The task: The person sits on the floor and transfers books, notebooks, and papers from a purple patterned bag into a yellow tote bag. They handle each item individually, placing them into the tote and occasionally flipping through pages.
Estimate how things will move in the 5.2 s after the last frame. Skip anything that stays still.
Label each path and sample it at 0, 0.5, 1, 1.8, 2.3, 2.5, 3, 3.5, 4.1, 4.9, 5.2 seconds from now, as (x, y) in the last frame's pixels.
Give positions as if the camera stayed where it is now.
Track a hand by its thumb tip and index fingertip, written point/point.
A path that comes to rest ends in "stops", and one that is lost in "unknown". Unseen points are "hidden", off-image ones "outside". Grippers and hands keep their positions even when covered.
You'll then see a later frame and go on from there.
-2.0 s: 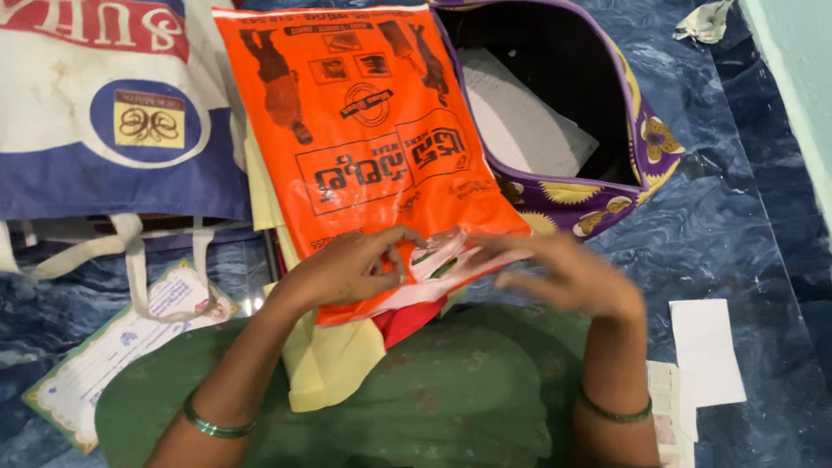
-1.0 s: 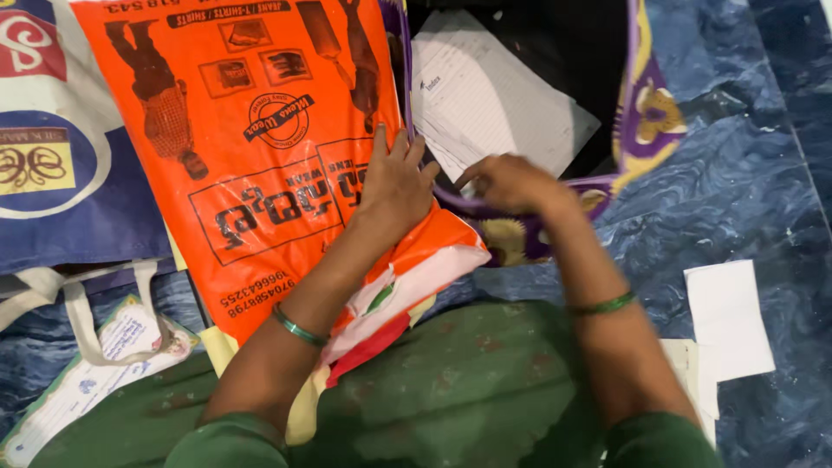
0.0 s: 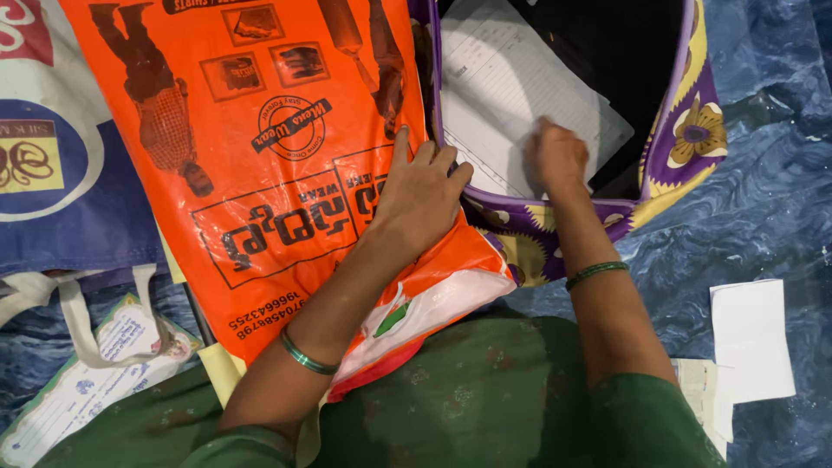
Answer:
lined Index sheet: (530, 97) (528, 93) (544, 95) (526, 103) (543, 99) (548, 98) (541, 105) (554, 106) (545, 104) (538, 93) (549, 89)
stack of printed exam papers: hidden hidden hidden hidden (486, 124) (486, 124) (479, 134) (488, 96) (476, 94) (485, 83) (471, 80)
right hand: (536, 138)/(542, 126) (501, 165)/(517, 127) (538, 146)/(536, 116) (514, 154)/(518, 135) (550, 142)/(525, 102) (571, 134)/(552, 106) (494, 169)/(507, 132) (529, 143)/(526, 124) (515, 154)/(505, 129) (536, 125)/(530, 95) (523, 133)/(507, 114)

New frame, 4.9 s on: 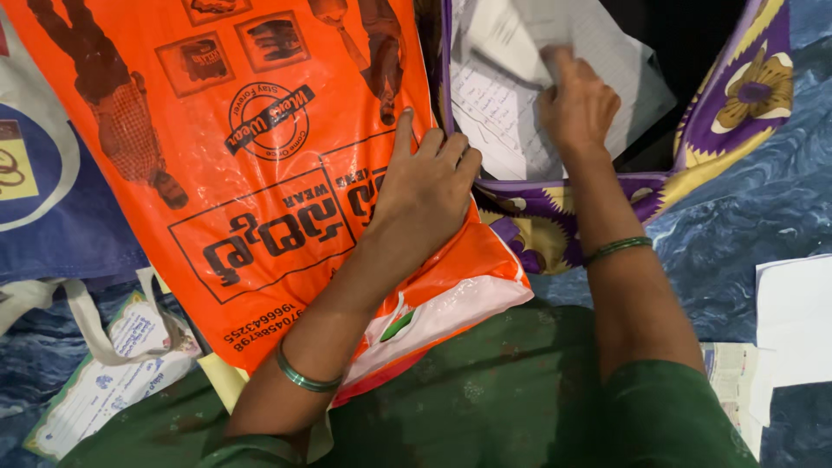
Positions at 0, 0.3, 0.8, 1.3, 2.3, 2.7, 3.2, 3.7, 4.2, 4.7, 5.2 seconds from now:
orange plastic shopping bag: (263, 162) (262, 164) (259, 161) (255, 157) (21, 41) stops
lined Index sheet: (559, 52) (573, 48) (584, 63) (567, 38) (326, 262) (348, 245) (296, 255) (308, 250) (355, 198) (410, 127) (529, 73)
string-tied handwritten sheets: hidden hidden hidden hidden (184, 51) (289, 225) (225, 250) (235, 250) (251, 232) (259, 231) (263, 226)
stack of printed exam papers: (501, 45) (485, 42) (489, 38) (533, 26) outside (123, 203) (2, 222) (69, 235) (79, 236) (117, 220) (42, 216)
left hand: (461, 182)/(465, 163) (461, 180)/(463, 160) (456, 181)/(462, 161) (473, 174)/(481, 156) (252, 211)/(256, 168) (242, 235)/(217, 180) (124, 212)/(43, 160) (150, 203)/(112, 163) (172, 217)/(81, 154) (129, 188)/(140, 180) (88, 215)/(84, 215)
right hand: (554, 88)/(548, 53) (538, 98)/(522, 76) (544, 99)/(553, 25) (604, 87)/(603, 60) (278, 363)/(263, 304) (415, 215)/(434, 179) (366, 223)/(381, 207) (362, 226)/(374, 192) (402, 199)/(399, 174) (476, 131)/(473, 127) (540, 123)/(527, 98)

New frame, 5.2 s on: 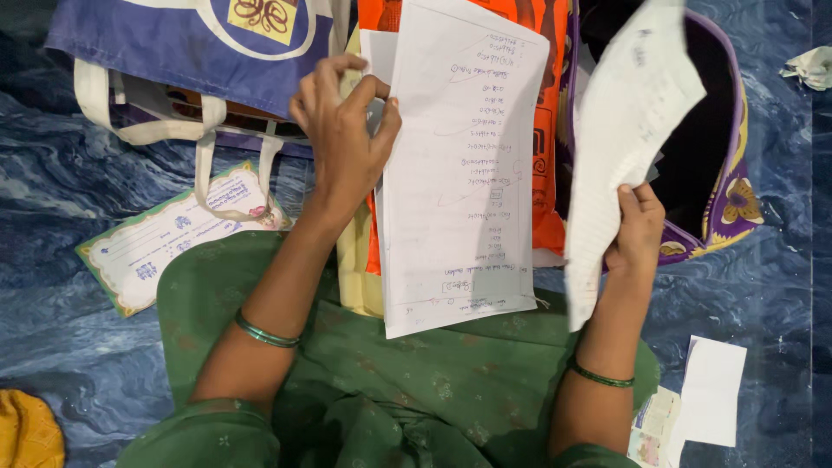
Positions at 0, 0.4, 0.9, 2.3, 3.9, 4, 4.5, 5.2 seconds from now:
lined Index sheet: (624, 156) (522, 189) (652, 166) (611, 151) (749, 217) (711, 220) (598, 212) (537, 227)
string-tied handwritten sheets: (462, 169) (425, 184) (450, 206) (431, 197) hidden (429, 185) (455, 177) (435, 188)
left hand: (394, 106)/(386, 105) (396, 122)/(393, 80) (447, 346)/(449, 333) (425, 281)/(436, 260) unknown
right hand: (622, 186)/(615, 171) (592, 176)/(594, 163) (659, 189)/(665, 168) (657, 189)/(661, 172) (730, 234)/(736, 218) (706, 223)/(711, 208) (634, 202)/(636, 183) (569, 196)/(568, 172)

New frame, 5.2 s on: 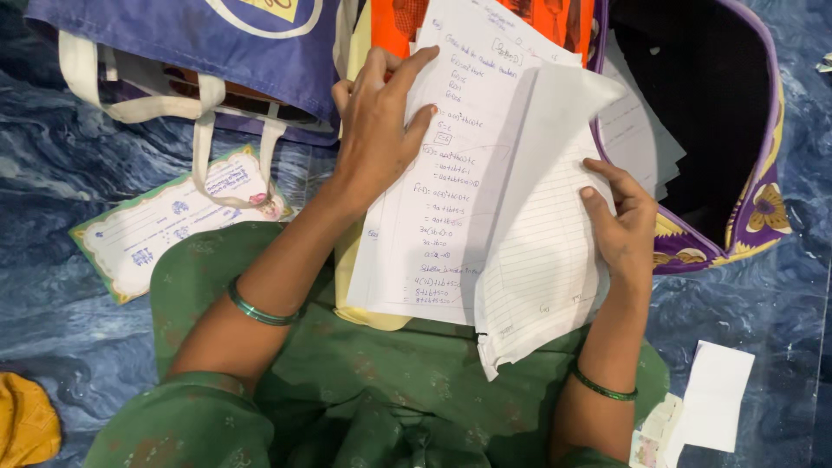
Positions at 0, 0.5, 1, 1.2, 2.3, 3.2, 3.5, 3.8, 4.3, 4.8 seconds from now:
lined Index sheet: (549, 221) (574, 174) (545, 217) (526, 205) (504, 318) hidden hidden hidden (609, 221) (553, 209)
string-tied handwritten sheets: (442, 175) (444, 177) (435, 186) (420, 205) (624, 269) (712, 384) (736, 399) (738, 387) (492, 313) (446, 280)
stack of printed exam papers: (546, 209) (546, 209) (546, 209) (546, 209) (546, 209) (497, 150) (504, 163) (542, 174) (447, 170) (436, 159)
left hand: (433, 111)/(431, 51) (409, 118)/(426, 53) (428, 103)/(397, 22) (427, 115)/(418, 51) (517, 248)/(557, 255) (525, 231)/(565, 226) (530, 226)/(552, 226) (618, 157)/(637, 118) (403, 109)/(349, 26) (405, 113)/(380, 44)
right hand: (586, 191)/(589, 164) (631, 187)/(630, 162) (602, 197)/(598, 170) (588, 187)/(585, 158) (659, 220)/(632, 207) outside outside outside (645, 199)/(646, 172) (597, 211)/(607, 176)

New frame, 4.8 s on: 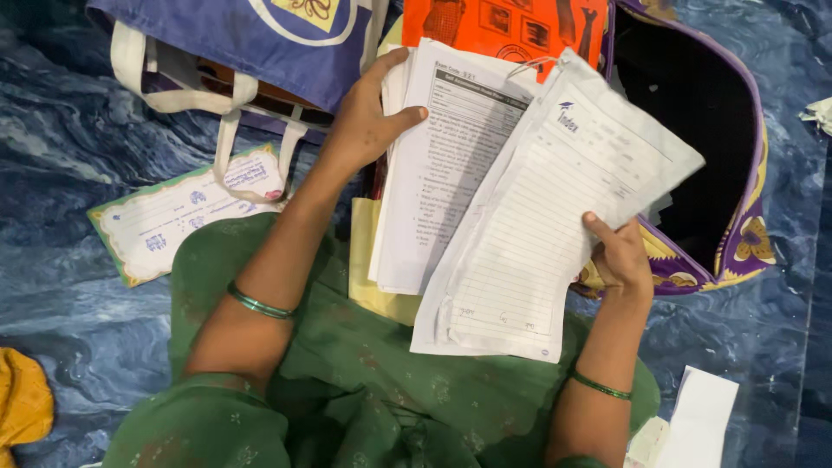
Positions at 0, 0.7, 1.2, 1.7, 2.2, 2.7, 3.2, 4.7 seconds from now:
lined Index sheet: (553, 214) (616, 218) (583, 219) (538, 224) (505, 202) (485, 206) (463, 209) (451, 306)
string-tied handwritten sheets: (449, 279) (498, 288) (459, 274) (423, 291) (432, 352) (417, 354) (417, 359) (424, 379)
stack of printed exam papers: (449, 156) (460, 173) (452, 164) (420, 169) (408, 152) (404, 102) (405, 100) (475, 142)
left hand: (423, 111)/(404, 49) (426, 102)/(407, 81) (425, 102)/(427, 83) (416, 103)/(422, 71) (422, 110)/(426, 58) (423, 115)/(424, 64) (436, 126)/(422, 70) (440, 146)/(440, 83)
right hand: (595, 215)/(603, 185) (639, 214)/(637, 189) (616, 211)/(615, 195) (579, 211)/(574, 194) (546, 192)/(548, 176) (563, 180)/(574, 160) (538, 190)/(547, 163) (493, 205)/(504, 187)

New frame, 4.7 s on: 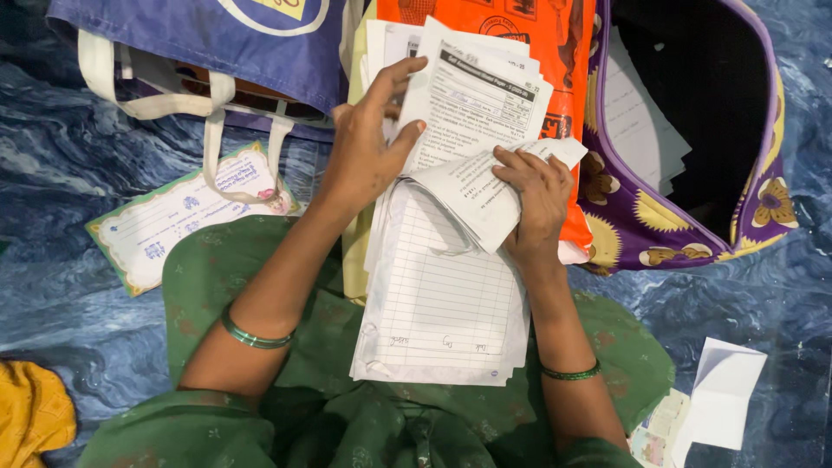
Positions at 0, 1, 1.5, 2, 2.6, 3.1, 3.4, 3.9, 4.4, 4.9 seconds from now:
stack of printed exam papers: (468, 124) (456, 123) (464, 125) (460, 125) (460, 135) (465, 124) (461, 110) (457, 105) (461, 102) (458, 114)
left hand: (429, 131)/(425, 62) (399, 100)/(393, 45) (413, 104)/(382, 29) (428, 135)/(434, 80) (454, 181)/(468, 119) (469, 237)/(489, 155) (455, 184)/(496, 140) (455, 166)/(485, 146) (461, 168)/(483, 154) (429, 105)/(425, 63)
right hand: (489, 192)/(501, 171) (499, 186)/(519, 170) (507, 181)/(528, 166) (525, 194)/(536, 201) (507, 229)/(520, 232) (502, 223)/(515, 219) (533, 192)/(533, 177) (535, 172)/(535, 153) (524, 147)/(560, 109) (547, 174)/(517, 166)

